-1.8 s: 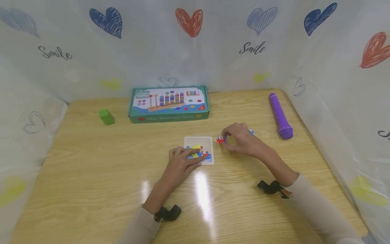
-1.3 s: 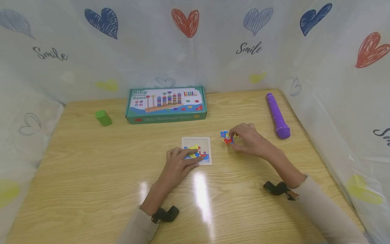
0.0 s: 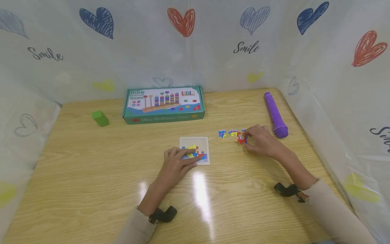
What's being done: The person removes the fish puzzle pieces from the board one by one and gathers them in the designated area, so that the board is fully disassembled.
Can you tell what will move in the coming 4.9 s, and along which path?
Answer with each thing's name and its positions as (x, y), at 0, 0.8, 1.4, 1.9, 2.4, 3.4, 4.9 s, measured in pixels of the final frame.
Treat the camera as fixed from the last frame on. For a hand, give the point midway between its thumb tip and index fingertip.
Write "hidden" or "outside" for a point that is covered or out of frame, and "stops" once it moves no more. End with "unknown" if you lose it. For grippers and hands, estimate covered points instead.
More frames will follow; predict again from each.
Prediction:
yellow fish body puzzle piece: (193, 148) (193, 148) (193, 148) (193, 148) (193, 148) (193, 151) (216, 144)
right hand: (245, 142) (250, 142) (249, 142) (228, 144) (203, 148) (194, 149) (220, 142)

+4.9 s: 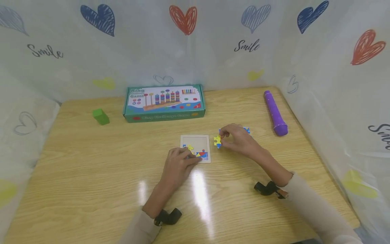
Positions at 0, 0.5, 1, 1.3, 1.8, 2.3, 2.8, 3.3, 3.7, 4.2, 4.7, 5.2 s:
yellow fish body puzzle piece: (218, 142) (226, 140) (235, 137) stops
fish eye puzzle piece: (187, 147) (187, 147) (187, 147) (187, 147) (187, 147) (187, 147) (187, 147) (187, 147) (189, 148) (189, 147) (201, 141) (214, 139)
right hand: (220, 140) (230, 139) (238, 137) (240, 138) (239, 139) (237, 138) (210, 146) (191, 148) (191, 149) (192, 146) (205, 141) (219, 140)

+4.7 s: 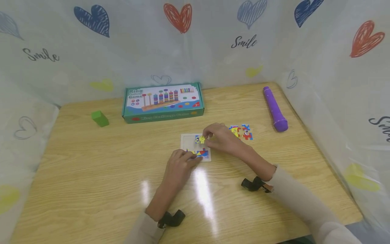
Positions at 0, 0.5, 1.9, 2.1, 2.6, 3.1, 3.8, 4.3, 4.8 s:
fish eye puzzle piece: (200, 140) (213, 137) (225, 138) (224, 138) (226, 137) stops
red and blue corner puzzle piece: (204, 153) (204, 153) (204, 153) (204, 153) (204, 153) (204, 153) (203, 150) (203, 149) (214, 144)
right hand: (204, 140) (218, 138) (229, 139) (229, 139) (215, 148) (202, 154) (200, 145) (203, 152) (213, 147)

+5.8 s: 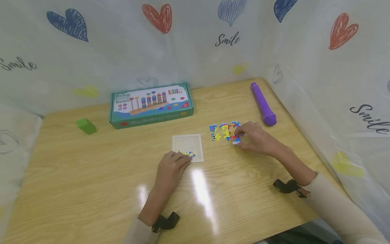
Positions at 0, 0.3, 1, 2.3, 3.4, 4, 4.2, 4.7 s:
yellow and blue edge puzzle piece: (189, 155) (189, 155) (189, 155) (189, 155) (186, 155) (186, 156) (186, 155) (201, 147)
left hand: (189, 163) (189, 163) (188, 162) (184, 163) (177, 163) stops
right hand: (237, 141) (240, 141) (242, 144) (205, 152) (190, 156) (191, 156) (192, 154) (206, 147)

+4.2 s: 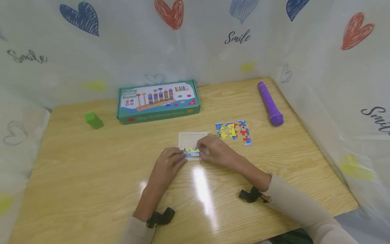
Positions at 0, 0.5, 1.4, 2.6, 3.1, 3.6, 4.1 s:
yellow and blue edge puzzle piece: (193, 152) (208, 145) (226, 143) (232, 148) (234, 149) (235, 148) hidden
right hand: (199, 152) (213, 145) (233, 145) (240, 149) (240, 150) (241, 148) (214, 150)

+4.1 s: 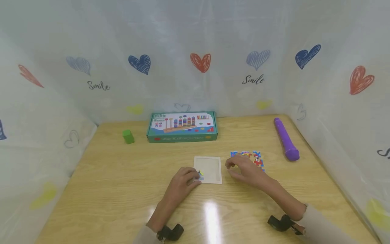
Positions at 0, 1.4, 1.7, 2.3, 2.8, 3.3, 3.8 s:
light blue corner puzzle piece: (200, 176) (202, 172) (208, 170) (221, 169) (229, 170) (232, 171) (235, 171)
right hand: (227, 170) (204, 172) (210, 169) (224, 168) (231, 169) (236, 170) (238, 170)

